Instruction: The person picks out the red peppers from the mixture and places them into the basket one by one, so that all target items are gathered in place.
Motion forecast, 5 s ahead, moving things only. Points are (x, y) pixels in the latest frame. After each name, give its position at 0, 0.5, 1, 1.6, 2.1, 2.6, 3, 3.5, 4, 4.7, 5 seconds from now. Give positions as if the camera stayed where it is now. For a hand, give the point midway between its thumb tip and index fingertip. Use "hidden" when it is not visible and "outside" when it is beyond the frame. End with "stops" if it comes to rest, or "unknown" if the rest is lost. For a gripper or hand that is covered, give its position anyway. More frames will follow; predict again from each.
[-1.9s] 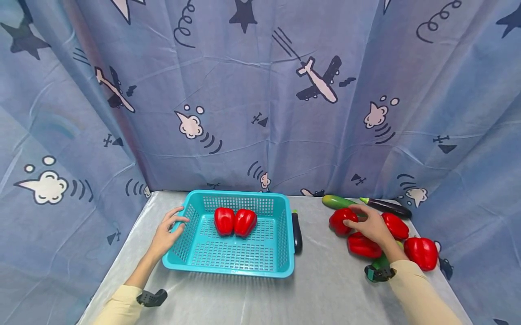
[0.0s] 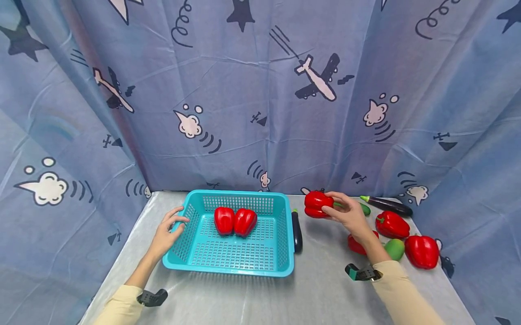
red bell pepper: (318, 205) (312, 210) (308, 207) (296, 208) (285, 209) (273, 211) (269, 210) stops
right hand: (333, 200) (326, 205) (322, 200) (310, 200) (294, 203) (278, 204) (273, 205) (271, 208) (270, 210) (273, 206) (273, 206)

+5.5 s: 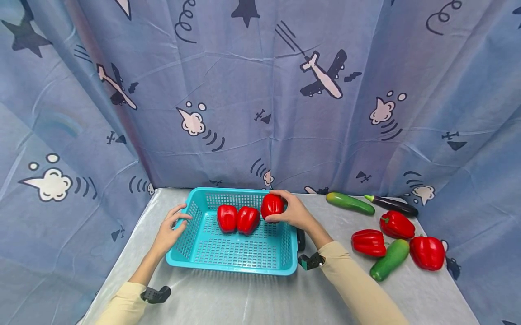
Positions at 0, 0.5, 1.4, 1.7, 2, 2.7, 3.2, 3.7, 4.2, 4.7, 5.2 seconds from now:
red bell pepper: (273, 208) (269, 242) (269, 242) (269, 242) (269, 242) (269, 242) (269, 242) (268, 244) (265, 239) (261, 233) (261, 228)
right hand: (276, 205) (280, 204) (293, 200) (282, 205) (266, 217) (261, 225) (262, 227) (264, 233) (267, 222) (266, 230) (268, 222)

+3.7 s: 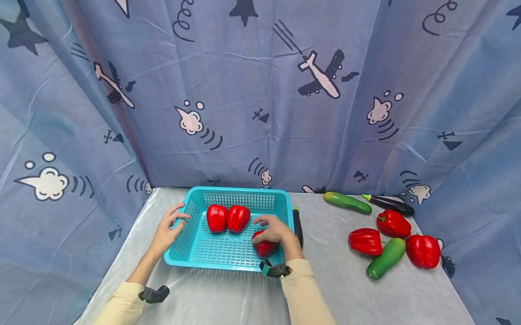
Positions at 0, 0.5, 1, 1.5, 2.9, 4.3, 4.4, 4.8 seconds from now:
red bell pepper: (265, 242) (263, 238) (259, 232) (259, 226) (259, 218) stops
right hand: (262, 232) (264, 221) (264, 229) (266, 221) (267, 213) (288, 194) (296, 194) (329, 201)

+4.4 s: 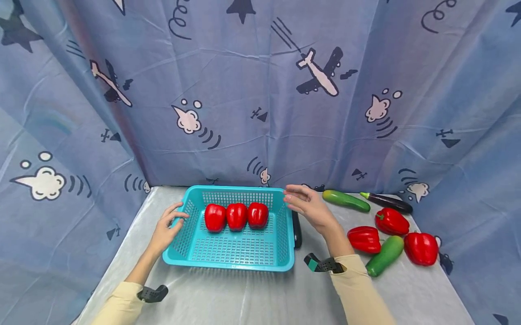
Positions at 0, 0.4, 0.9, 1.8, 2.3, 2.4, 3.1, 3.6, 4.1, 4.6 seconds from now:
red bell pepper: (364, 239) (364, 239) (364, 239) (364, 239) (363, 241) (363, 241) (351, 228) (333, 215) (321, 206) (301, 201)
right hand: (294, 192) (327, 199) (356, 213) (373, 226) (373, 233) (372, 233) (364, 219) (349, 206) (331, 196) (310, 193)

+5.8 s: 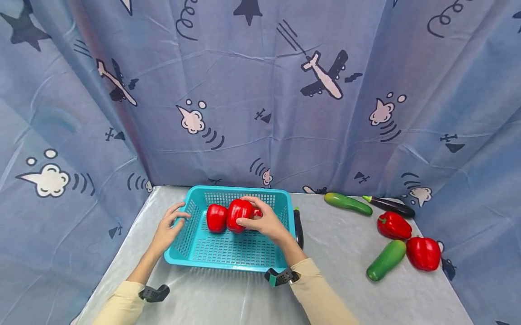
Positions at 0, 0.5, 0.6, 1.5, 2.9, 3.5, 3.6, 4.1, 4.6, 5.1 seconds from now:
red bell pepper: (240, 216) (225, 228) (222, 230) (213, 242) (212, 247) stops
right hand: (248, 209) (234, 220) (231, 221) (222, 233) (221, 240) (227, 234) (230, 232) (253, 220) (286, 215) (312, 213)

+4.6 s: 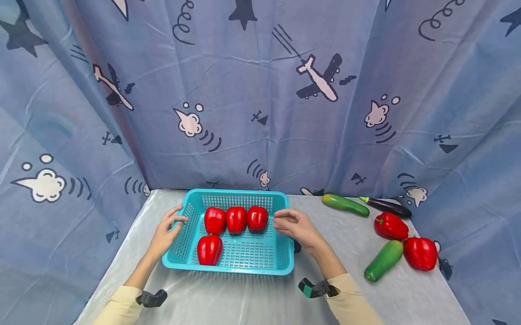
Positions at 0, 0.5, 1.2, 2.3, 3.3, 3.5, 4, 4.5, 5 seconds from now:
red bell pepper: (392, 226) (392, 226) (392, 226) (392, 226) (389, 225) (388, 225) (386, 222) (382, 213) (365, 209)
right hand: (284, 217) (310, 215) (336, 223) (397, 209) (393, 216) (391, 218) (392, 214) (391, 202) (375, 198)

